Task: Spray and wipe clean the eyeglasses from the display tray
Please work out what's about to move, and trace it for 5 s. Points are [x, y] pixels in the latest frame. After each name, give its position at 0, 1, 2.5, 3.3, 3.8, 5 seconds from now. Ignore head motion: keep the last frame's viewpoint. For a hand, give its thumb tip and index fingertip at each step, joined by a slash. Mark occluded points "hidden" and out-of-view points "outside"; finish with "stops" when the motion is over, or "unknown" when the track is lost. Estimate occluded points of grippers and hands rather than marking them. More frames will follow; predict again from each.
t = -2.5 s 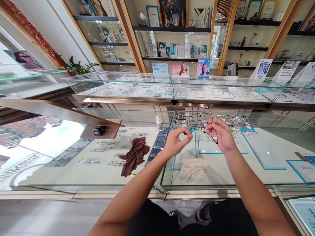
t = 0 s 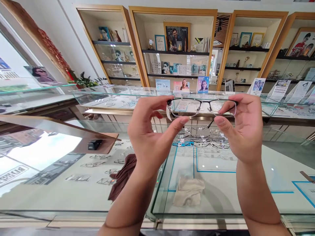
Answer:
black half-rim eyeglasses: [203, 107] [200, 104] [198, 102] [186, 103] [188, 103] [191, 107]
left hand: [189, 119]/[174, 99] [185, 114]/[170, 97] [182, 111]/[171, 93] [183, 110]/[154, 92] [185, 111]/[155, 90] [187, 114]/[164, 96]
right hand: [214, 118]/[228, 100] [219, 113]/[230, 98] [215, 111]/[228, 93] [207, 110]/[212, 92] [222, 105]/[215, 98] [220, 103]/[213, 101]

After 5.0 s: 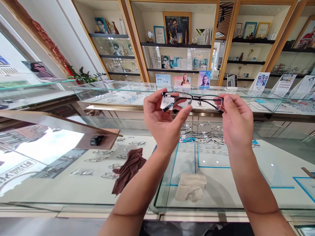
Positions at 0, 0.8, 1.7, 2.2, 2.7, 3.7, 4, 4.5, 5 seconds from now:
black half-rim eyeglasses: [194, 102] [194, 103] [196, 112] [195, 116] [200, 125] hidden hidden hidden hidden
beige cleaning cloth: [191, 187] [191, 187] [191, 187] [191, 187] [191, 187] [192, 155] [190, 150] [196, 149] [196, 161]
left hand: [190, 109]/[166, 90] [184, 101]/[176, 90] [197, 109]/[200, 115] [188, 144]/[185, 144] [179, 183]/[187, 173] [192, 142]/[190, 145] [188, 135]/[189, 138] [192, 141]/[190, 138] [195, 145]/[193, 146]
right hand: [225, 97]/[216, 96] [227, 100]/[214, 93] [198, 117]/[193, 112] [200, 115]/[199, 118] [203, 126]/[202, 129] [193, 134]/[189, 143] [195, 142]/[196, 140] [199, 139]/[202, 142] [196, 148]/[196, 150]

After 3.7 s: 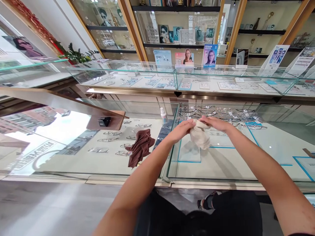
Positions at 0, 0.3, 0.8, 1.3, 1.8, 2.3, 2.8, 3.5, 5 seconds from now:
beige cleaning cloth: [200, 135] [199, 130] [205, 128] [204, 140] [203, 138] [204, 139] [202, 140] [206, 139] [210, 159]
left hand: [198, 124]/[196, 127] [194, 116]/[194, 120] [198, 123]/[195, 120] [201, 127]/[199, 127] [201, 126]/[200, 127] [203, 129]/[201, 130] [205, 132]/[201, 131] [204, 135]/[201, 136] [216, 164]/[217, 144]
right hand: [199, 116]/[194, 125] [201, 123]/[201, 122] [205, 121]/[208, 124] [202, 130]/[202, 132] [205, 124]/[205, 127] [204, 128]/[202, 133] [205, 127]/[204, 133] [208, 126]/[207, 132] [207, 108]/[206, 109]

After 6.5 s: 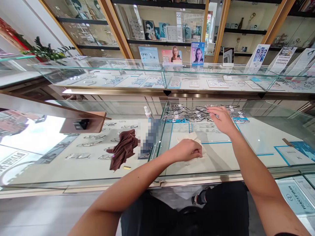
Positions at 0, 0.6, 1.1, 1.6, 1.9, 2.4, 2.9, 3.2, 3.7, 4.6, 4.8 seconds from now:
round thin-rim eyeglasses: [203, 114] [201, 114] [199, 115] [199, 114] [199, 114] [198, 115] [199, 114] [193, 116] [184, 129] [194, 127] [197, 128]
left hand: [201, 155]/[198, 157] [199, 151]/[200, 150] [192, 135]/[191, 136] [192, 134]/[192, 136] [191, 133]/[190, 134] [196, 162]/[199, 142] [186, 163]/[191, 135] [190, 126]/[191, 130] [190, 124]/[187, 129] [178, 116]/[180, 117] [175, 114]/[177, 116]
right hand: [210, 113]/[205, 113] [209, 114]/[203, 113] [208, 115]/[202, 114] [208, 115]/[202, 114] [207, 115]/[202, 114] [207, 116]/[202, 115] [208, 115]/[202, 113] [202, 120]/[196, 117] [195, 132]/[185, 126] [198, 125]/[198, 126] [199, 125]/[201, 128]

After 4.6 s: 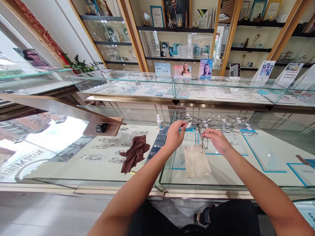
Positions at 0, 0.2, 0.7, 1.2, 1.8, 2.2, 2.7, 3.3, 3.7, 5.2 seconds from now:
round thin-rim eyeglasses: [201, 136] [203, 137] [207, 129] [205, 129] [219, 122] [226, 117] [227, 117] [206, 134] [199, 142] [209, 129]
small white spray bottle: [159, 121] [159, 121] [159, 121] [159, 121] [159, 121] [159, 121] [159, 121] [181, 130] [188, 137] [158, 122]
left hand: [186, 125]/[187, 126] [183, 122]/[184, 124] [188, 128]/[189, 123] [199, 137]/[198, 136] [174, 120]/[173, 123] [150, 112]/[152, 114] [165, 119]/[162, 119] [174, 115]/[182, 136] [194, 132]/[187, 144] [163, 122]/[158, 120]
right hand: [204, 134]/[205, 136] [206, 135]/[207, 137] [211, 126]/[212, 130] [210, 127]/[211, 130] [224, 120]/[223, 121] [230, 117]/[229, 118] [228, 119]/[228, 119] [206, 133]/[205, 134] [199, 140]/[199, 143] [210, 128]/[210, 130]

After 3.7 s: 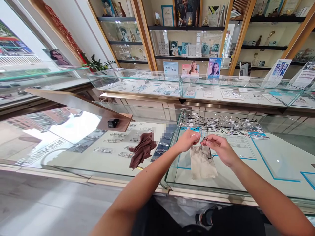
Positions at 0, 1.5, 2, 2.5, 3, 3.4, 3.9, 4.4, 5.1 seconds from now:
beige cleaning cloth: [203, 163] [203, 163] [203, 163] [203, 162] [202, 151] [207, 141] [220, 108] hidden [223, 109]
round thin-rim eyeglasses: [206, 143] [216, 130] [222, 126] [220, 128] [218, 129] [217, 127] [226, 90] [220, 92] [222, 90]
small white spray bottle: [195, 137] [165, 120] stops
left hand: [201, 132]/[193, 144] [170, 121]/[165, 119] [193, 133]/[191, 132] [198, 150]/[194, 148] [202, 134]/[196, 138] [203, 127]/[196, 129] [205, 88]/[195, 99] [209, 94]/[205, 105] [222, 104]/[211, 97]
right hand: [205, 141]/[205, 144] [218, 129]/[217, 131] [224, 126]/[223, 126] [223, 127]/[223, 128] [220, 128]/[219, 130] [218, 127]/[218, 128] [228, 88]/[224, 92] [219, 90]/[218, 94] [221, 90]/[220, 95]

